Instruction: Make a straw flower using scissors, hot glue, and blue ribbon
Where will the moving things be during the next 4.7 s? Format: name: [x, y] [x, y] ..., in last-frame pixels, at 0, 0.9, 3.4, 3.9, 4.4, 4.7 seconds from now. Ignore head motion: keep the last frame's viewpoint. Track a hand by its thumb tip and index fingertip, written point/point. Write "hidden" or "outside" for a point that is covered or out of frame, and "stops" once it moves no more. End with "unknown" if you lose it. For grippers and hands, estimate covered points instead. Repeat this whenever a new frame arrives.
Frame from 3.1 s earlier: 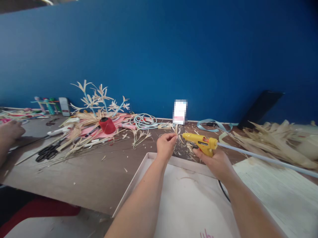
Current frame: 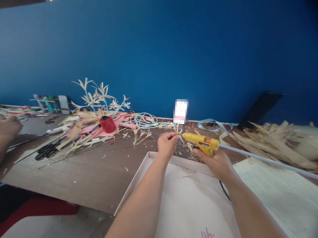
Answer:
yellow hot glue gun: [204, 142] [205, 142] [283, 170] [274, 169] [275, 174] [275, 174]
right hand: [195, 149]/[197, 149] [196, 148]/[197, 148] [268, 170]/[268, 174] [267, 172]/[268, 174] unknown

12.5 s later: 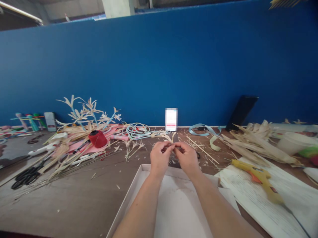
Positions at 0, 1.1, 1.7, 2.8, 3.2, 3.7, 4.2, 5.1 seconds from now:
left hand: [173, 146]/[172, 143] [173, 146]/[174, 147] [173, 146]/[173, 148] [172, 147]/[174, 147] [172, 146]/[174, 147] [170, 145]/[172, 146] [171, 147]/[174, 143] [161, 138]/[159, 136]

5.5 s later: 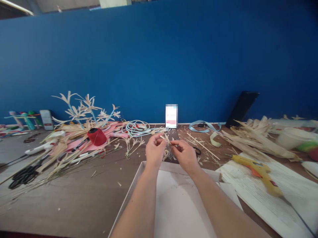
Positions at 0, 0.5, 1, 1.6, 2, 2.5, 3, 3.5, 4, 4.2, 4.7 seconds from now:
left hand: [167, 139]/[163, 134] [167, 140]/[163, 133] [166, 141]/[161, 133] [166, 140]/[161, 133] [166, 137]/[162, 134] [168, 142]/[164, 135] [168, 143]/[163, 135] [168, 143]/[163, 135] [168, 143]/[163, 135] [168, 143]/[163, 136] [160, 134]/[160, 133]

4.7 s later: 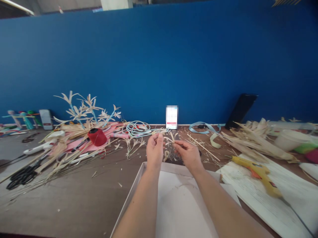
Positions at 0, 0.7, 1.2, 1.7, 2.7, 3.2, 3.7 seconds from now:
left hand: [162, 135]/[161, 134] [174, 145]/[173, 141] [172, 144]/[173, 142] stops
right hand: [174, 144]/[173, 142] [174, 144]/[175, 137] [173, 146]/[174, 135] [173, 144]/[173, 145] [175, 146]/[172, 145] [175, 147]/[171, 143] [194, 136]/[193, 133]

